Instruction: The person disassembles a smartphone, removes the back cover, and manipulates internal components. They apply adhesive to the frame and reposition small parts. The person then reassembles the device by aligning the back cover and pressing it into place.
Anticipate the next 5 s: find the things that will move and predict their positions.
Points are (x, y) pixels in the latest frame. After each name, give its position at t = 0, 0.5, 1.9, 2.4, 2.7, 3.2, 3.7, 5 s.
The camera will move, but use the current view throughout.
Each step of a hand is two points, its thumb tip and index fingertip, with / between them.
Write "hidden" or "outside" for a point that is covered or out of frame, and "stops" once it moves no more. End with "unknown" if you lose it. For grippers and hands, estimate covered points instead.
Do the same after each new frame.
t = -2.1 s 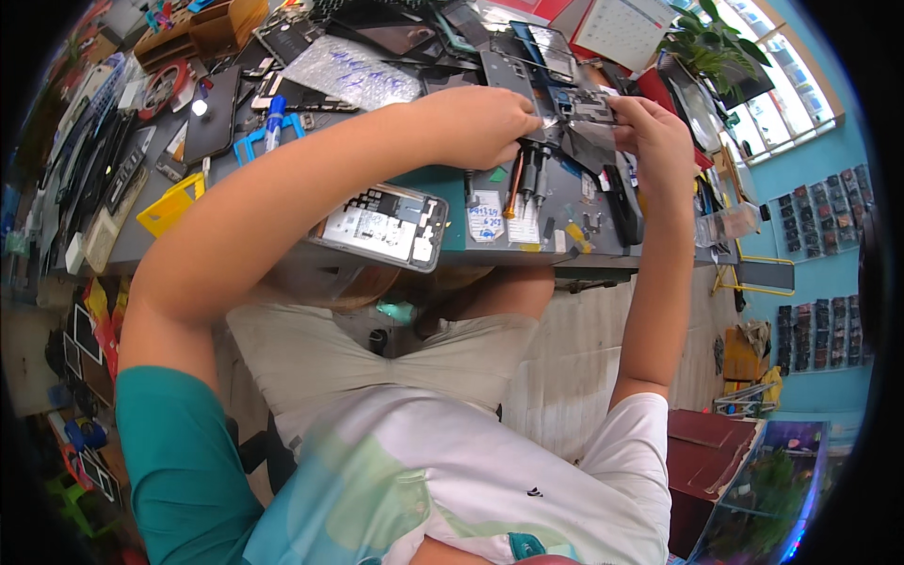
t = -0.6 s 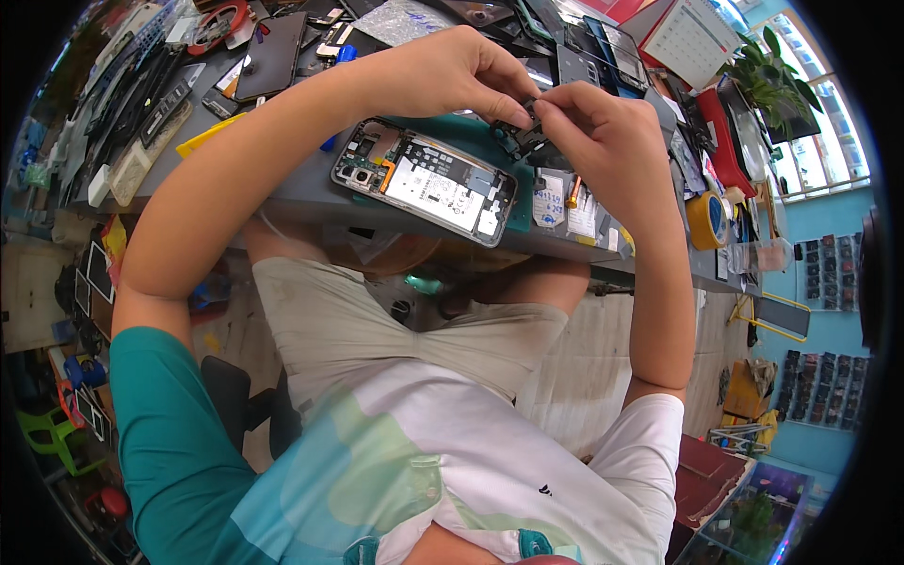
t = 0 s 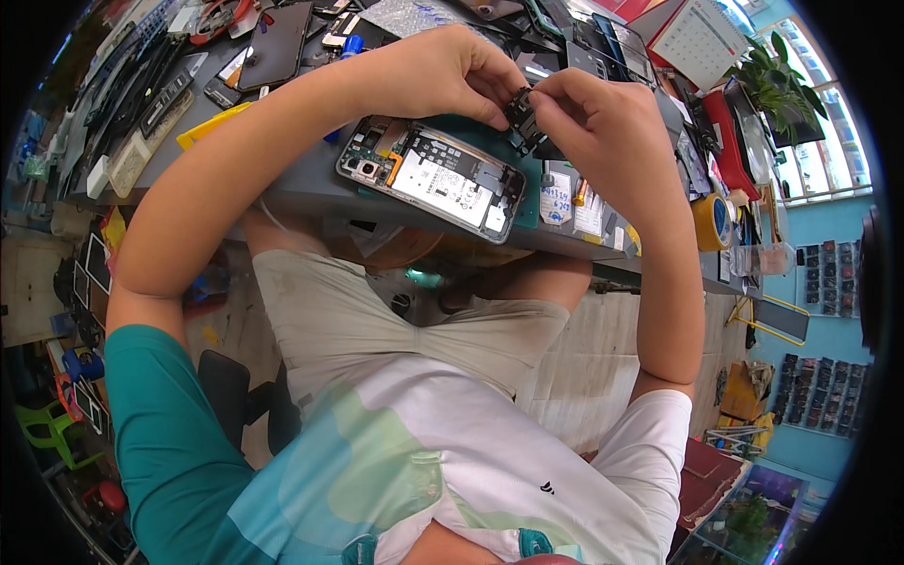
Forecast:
black phone motherboard cover plate: (525, 123) (527, 123) (549, 104) (562, 112) (543, 127) (554, 132) (505, 331) (465, 319)
left hand: (500, 128)/(524, 108) (504, 126)/(523, 108) (519, 101)/(524, 95) (515, 113)/(530, 100) (504, 103)/(542, 83) (504, 108)/(552, 69) (501, 373)/(506, 331) (463, 298)/(450, 312)
right hand: (544, 104)/(547, 99) (543, 102)/(548, 99) (575, 99)/(577, 90) (578, 125)/(579, 106) (576, 156)/(570, 136) (576, 165)/(581, 146) (518, 357)/(526, 355) (473, 341)/(478, 332)

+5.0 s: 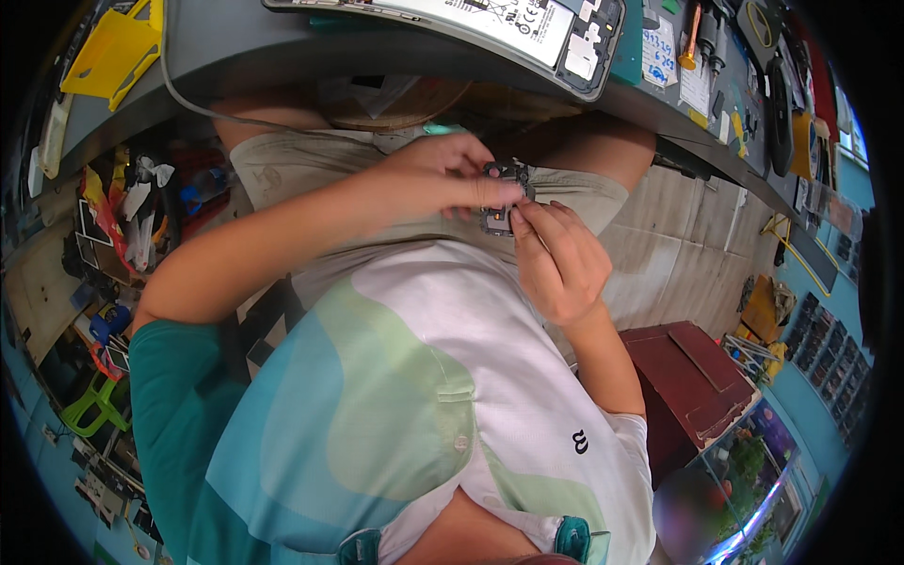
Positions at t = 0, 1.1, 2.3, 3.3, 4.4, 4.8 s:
black phone motherboard cover plate: (507, 196) (507, 204) (515, 207) (525, 192) stops
left hand: (504, 169)/(486, 185) (508, 182)/(494, 208) (504, 158)/(491, 149) (469, 161)/(455, 96) (476, 171)/(464, 123) (474, 182)/(469, 122)
right hand: (518, 227)/(525, 216) (520, 232)/(525, 223) (523, 231)/(531, 219) (532, 222)/(537, 210) stops

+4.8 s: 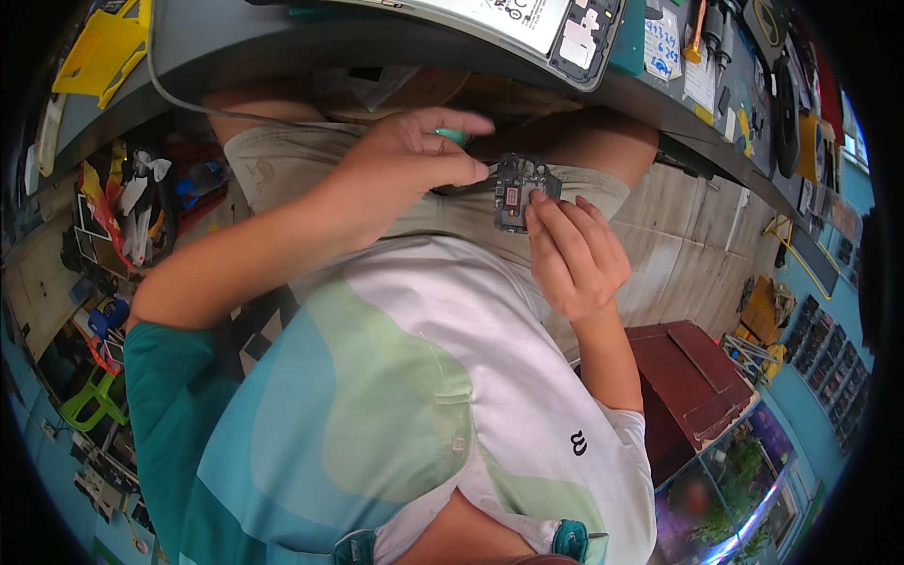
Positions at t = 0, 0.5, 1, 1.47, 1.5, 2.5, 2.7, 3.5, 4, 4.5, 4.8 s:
black phone motherboard cover plate: (524, 192) (516, 197) (513, 198) (513, 196) (513, 192) (514, 183) (509, 186) (717, 118) outside outside outside
left hand: (468, 176)/(466, 115) (503, 207)/(500, 196) (486, 141)/(474, 175) (496, 204)/(508, 179) (494, 200)/(503, 178) (493, 199)/(471, 189) (500, 208)/(475, 198) (266, 90)/(240, 43) (321, 50)/outside (325, 52)/outside (321, 58)/outside
right hand: (532, 218)/(540, 210) (521, 222)/(534, 225) (523, 226)/(530, 221) (533, 212)/(545, 192) (530, 212)/(541, 193) (500, 222)/(558, 175) (496, 224)/(542, 171) (649, 233)/(746, 51) (606, 41)/outside (635, 43)/outside (641, 51)/outside

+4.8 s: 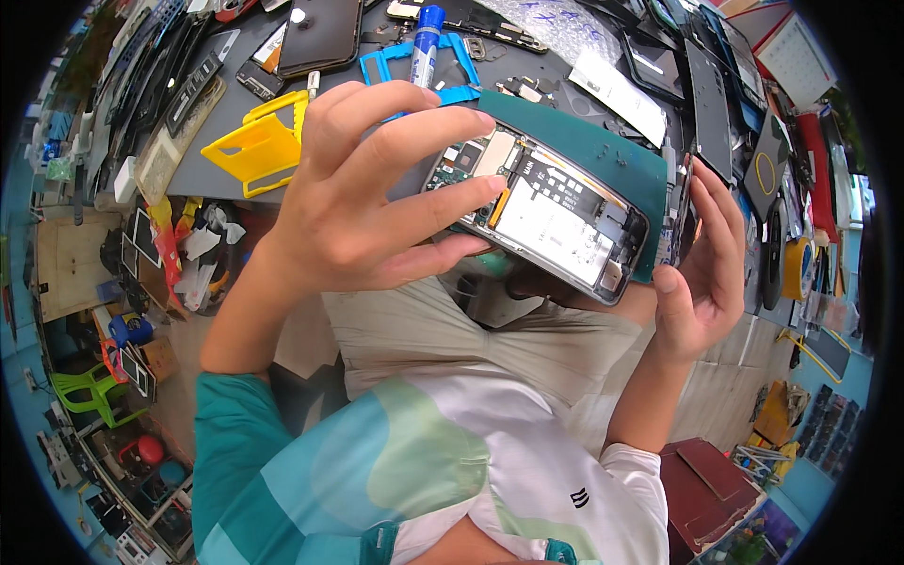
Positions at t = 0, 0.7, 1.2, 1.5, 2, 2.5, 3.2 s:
black phone motherboard cover plate: (681, 220) (681, 220) (681, 219) (678, 216) (624, 217) (485, 176) (484, 173)
left hand: (448, 240)/(487, 183) (456, 242)/(487, 185) (456, 236)/(492, 183) (460, 234)/(494, 177) (444, 203)/(478, 139) (441, 135)/(466, 68) (452, 147)/(481, 77)
right hand: (649, 270)/(699, 180) (649, 268)/(697, 181) (647, 267)/(696, 180) (647, 265)/(694, 181) (604, 272)/(642, 167) (509, 235)/(507, 144) (504, 231)/(501, 142)

